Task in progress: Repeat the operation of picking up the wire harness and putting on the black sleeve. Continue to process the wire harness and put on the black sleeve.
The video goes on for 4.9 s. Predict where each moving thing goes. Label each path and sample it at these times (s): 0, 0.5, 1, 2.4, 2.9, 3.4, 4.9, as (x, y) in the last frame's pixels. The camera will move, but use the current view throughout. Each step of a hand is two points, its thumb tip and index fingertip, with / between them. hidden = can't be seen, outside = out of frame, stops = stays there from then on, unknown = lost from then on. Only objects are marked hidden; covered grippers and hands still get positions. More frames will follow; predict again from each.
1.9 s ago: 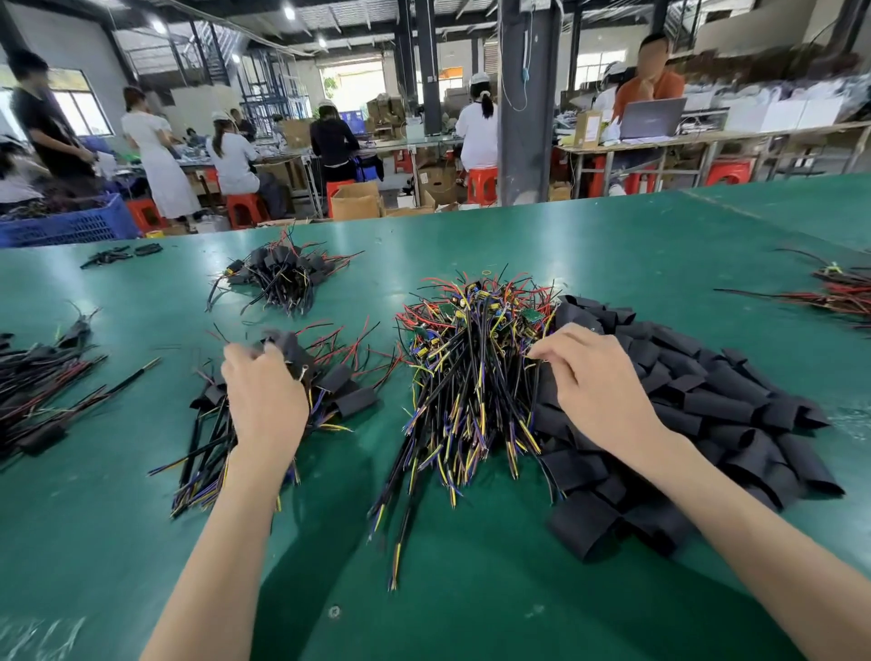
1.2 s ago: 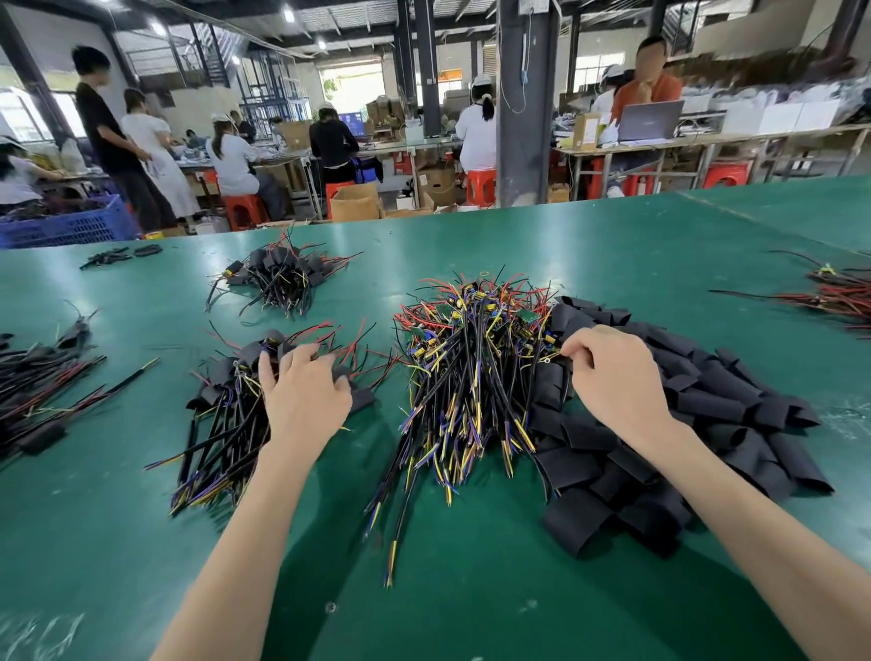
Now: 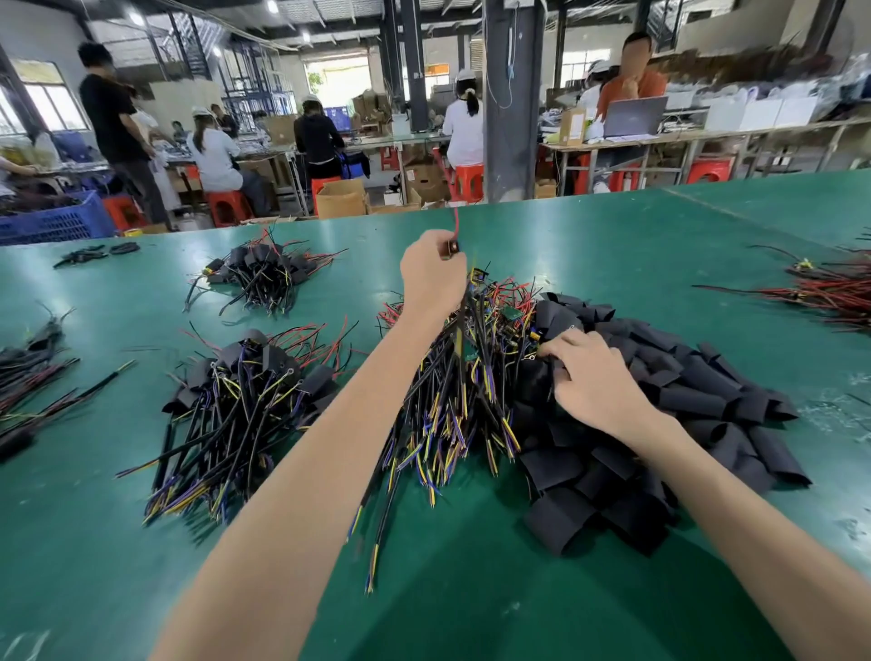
wire harness with small circuit board: (455, 264) (423, 203) (427, 252) (364, 321) (301, 255) (359, 347) (374, 376)
wire harness with small circuit board: hidden (466, 279) (468, 353) (498, 305) hidden hidden hidden
left hand: (455, 263)/(460, 246) (435, 198)/(417, 187) (423, 255)/(434, 242) (363, 296)/(364, 288) (336, 236)/(357, 254) (380, 336)/(403, 324) (397, 364)/(414, 352)
right hand: (562, 368)/(539, 346) (537, 376)/(538, 359) (543, 372)/(532, 363) (495, 296)/(476, 289) (514, 319)/(513, 301) (514, 384)/(510, 346) (513, 366)/(502, 327)

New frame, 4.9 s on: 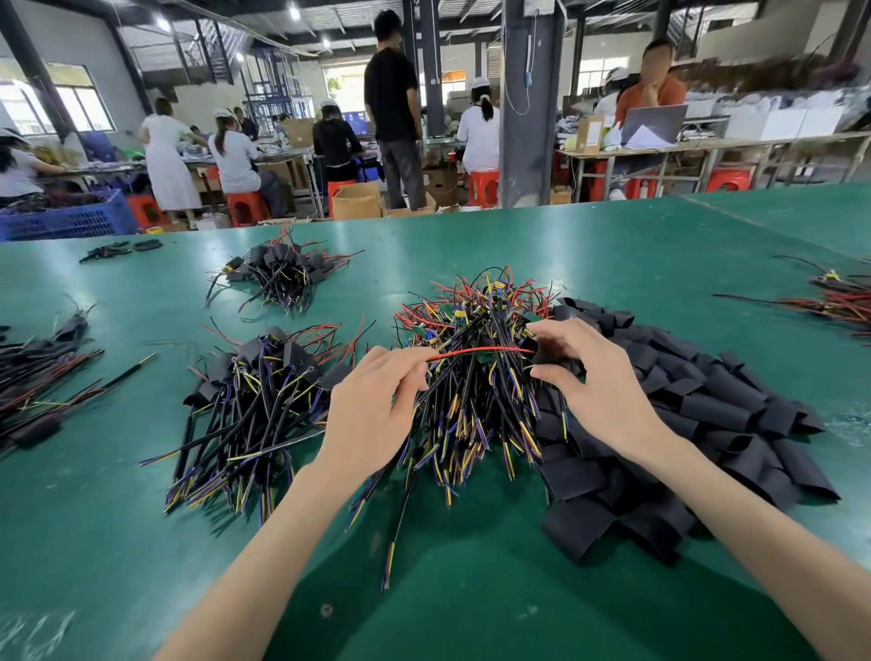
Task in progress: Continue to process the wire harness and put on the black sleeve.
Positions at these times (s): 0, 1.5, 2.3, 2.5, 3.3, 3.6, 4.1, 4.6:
wire harness with small circuit board: (395, 375) (477, 388) (479, 404) (478, 404) (470, 403) (324, 309) (211, 360) hidden
black sleeve: (553, 354) (518, 387) (512, 402) (510, 402) (493, 405) (344, 290) (208, 341) hidden
left hand: (417, 363)/(434, 352) (464, 394)/(470, 387) (464, 396)/(470, 392) (466, 393)/(470, 391) (468, 398)/(469, 395) (330, 306)/(324, 278) (246, 358)/(236, 342) (451, 293)/(448, 308)
right hand: (532, 369)/(523, 330) (507, 404)/(502, 368) (496, 417)/(487, 383) (497, 418)/(487, 381) (487, 416)/(477, 378) (565, 328)/(564, 308) (601, 353)/(589, 341) (580, 388)/(562, 357)

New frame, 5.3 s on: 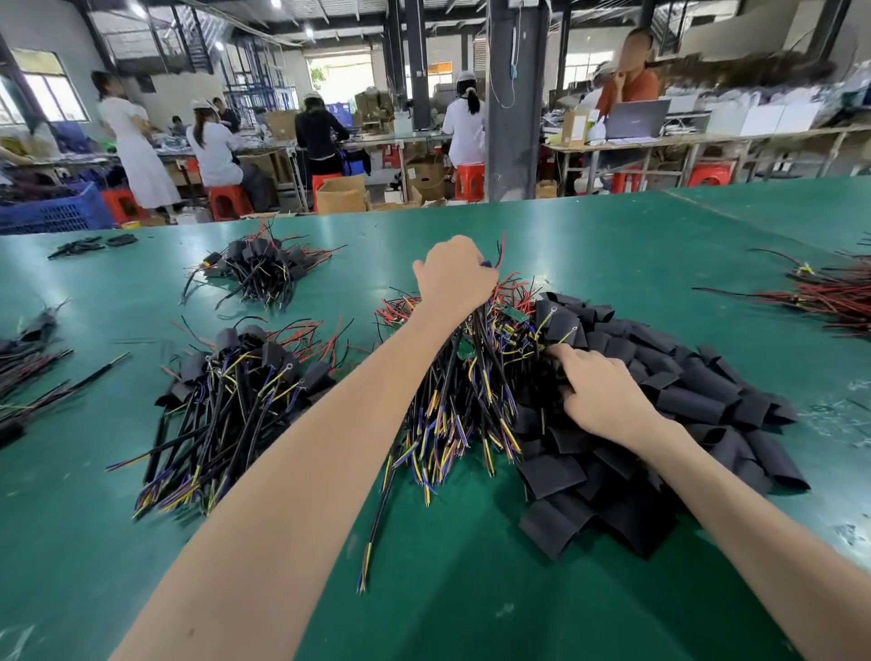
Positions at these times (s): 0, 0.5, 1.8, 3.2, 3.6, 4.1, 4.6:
wire harness with small circuit board: (485, 273) (348, 132) (407, 366) (420, 370) (459, 367) (455, 381) (462, 374)
black sleeve: hidden (590, 367) (550, 332) (527, 349) (486, 378) (507, 373) (500, 374)
left hand: (488, 267)/(478, 284) (346, 128)/(351, 111) (422, 367)/(422, 365) (440, 366)/(431, 367) (472, 384)/(460, 341) (460, 393)/(457, 362) (458, 378)/(463, 367)
right hand: (568, 387)/(551, 344) (594, 385)/(584, 357) (533, 354)/(530, 306) (516, 367)/(505, 334) (483, 396)/(480, 374) (486, 392)/(488, 351) (488, 389)/(479, 350)

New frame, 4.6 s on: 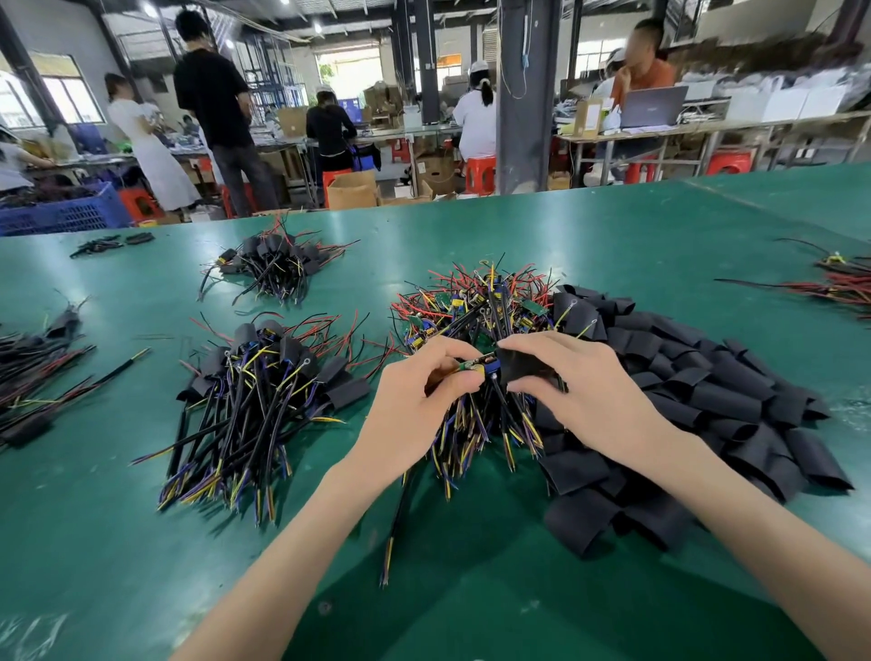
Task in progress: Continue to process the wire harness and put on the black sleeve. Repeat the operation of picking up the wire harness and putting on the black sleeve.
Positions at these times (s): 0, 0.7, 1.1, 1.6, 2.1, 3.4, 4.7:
wire harness with small circuit board: (483, 368) (487, 368) (488, 383) (476, 384) (463, 381) hidden hidden
black sleeve: (521, 368) (521, 368) (516, 382) (507, 385) (500, 388) hidden hidden
left hand: (478, 371)/(485, 360) (481, 370)/(487, 360) (483, 384)/(489, 378) (487, 388)/(468, 383) (470, 390)/(452, 373) (323, 314)/(313, 285) (471, 282)/(482, 280)
right hand: (508, 383)/(499, 343) (502, 385)/(498, 348) (504, 400)/(496, 365) (500, 397)/(493, 367) (494, 405)/(486, 371) (595, 370)/(593, 352) (592, 374)/(601, 359)

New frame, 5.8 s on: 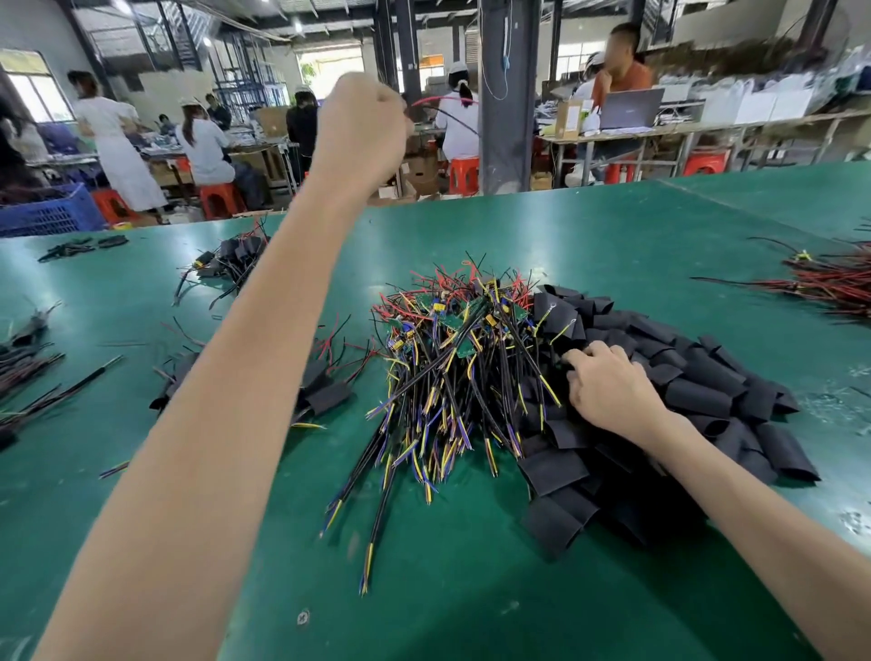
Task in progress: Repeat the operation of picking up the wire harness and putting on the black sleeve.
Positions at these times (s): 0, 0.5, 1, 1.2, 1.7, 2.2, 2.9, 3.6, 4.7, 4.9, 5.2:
wire harness with small circuit board: (397, 120) (356, 323) (371, 355) (371, 358) (367, 357) (380, 363) (395, 373) (441, 382) (461, 383) (451, 388) (456, 390)
black sleeve: hidden (574, 371) (585, 328) (541, 322) (521, 345) (520, 339) (533, 327) (472, 381) (491, 377) (481, 389) (480, 388)
left hand: (386, 103)/(403, 128) (376, 307)/(379, 315) (387, 333)/(389, 349) (390, 337)/(394, 350) (382, 336)/(400, 344) (397, 344)/(410, 353) (413, 354)/(414, 363) (457, 392)/(454, 352) (461, 392)/(463, 392) (462, 397)/(458, 396) (451, 390)/(450, 388)
right hand: (571, 375)/(569, 359) (587, 382)/(567, 361) (583, 329)/(592, 327) (536, 329)/(527, 302) (505, 367)/(500, 334) (504, 361)/(499, 328) (517, 349)/(514, 308) (482, 392)/(465, 379) (485, 393)/(472, 362) (479, 403)/(466, 369) (473, 397)/(467, 366)

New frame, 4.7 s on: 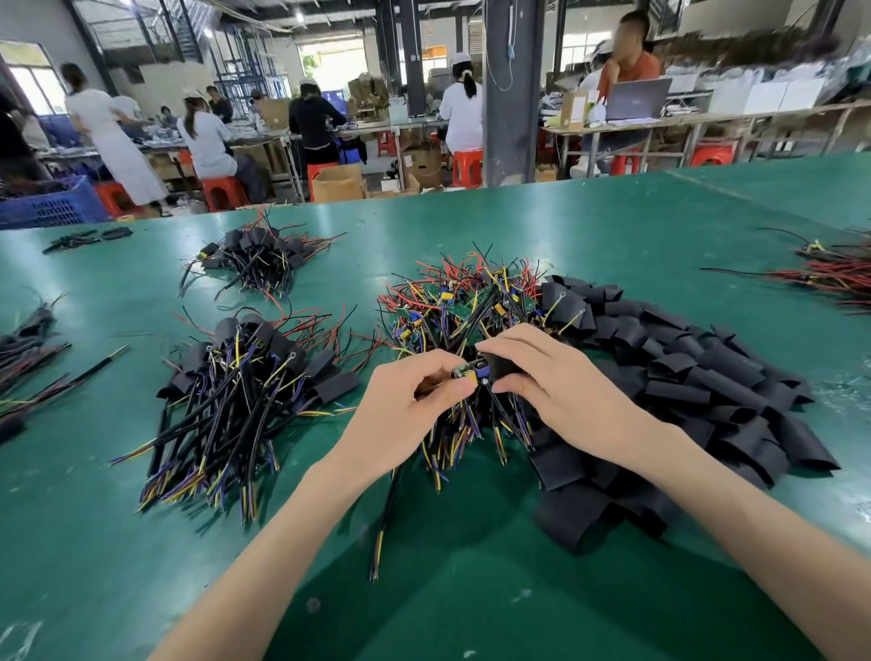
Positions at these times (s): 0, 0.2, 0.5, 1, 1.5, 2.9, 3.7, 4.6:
wire harness with small circuit board: (471, 371) (461, 376) (466, 378) (453, 371) (369, 323) hidden hidden hidden
black sleeve: (501, 365) (491, 377) (490, 375) (482, 377) (402, 300) hidden hidden hidden
wire harness with small circuit board: hidden hidden hidden hidden hidden (477, 283) (434, 260) (384, 325)
black sleeve: hidden hidden hidden hidden hidden hidden (580, 347) (564, 328)
left hand: (471, 380)/(474, 380) (472, 385)/(468, 384) (461, 378)/(460, 375) (461, 376)/(462, 356) (380, 312)/(381, 301) (483, 275)/(460, 288) (437, 238)/(436, 238) (404, 315)/(406, 315)
right hand: (495, 381)/(481, 349) (489, 391)/(476, 357) (483, 384)/(477, 354) (480, 392)/(471, 353) (608, 276)/(602, 276) (561, 373)/(572, 339) (564, 371)/(585, 363) (547, 338)/(555, 311)

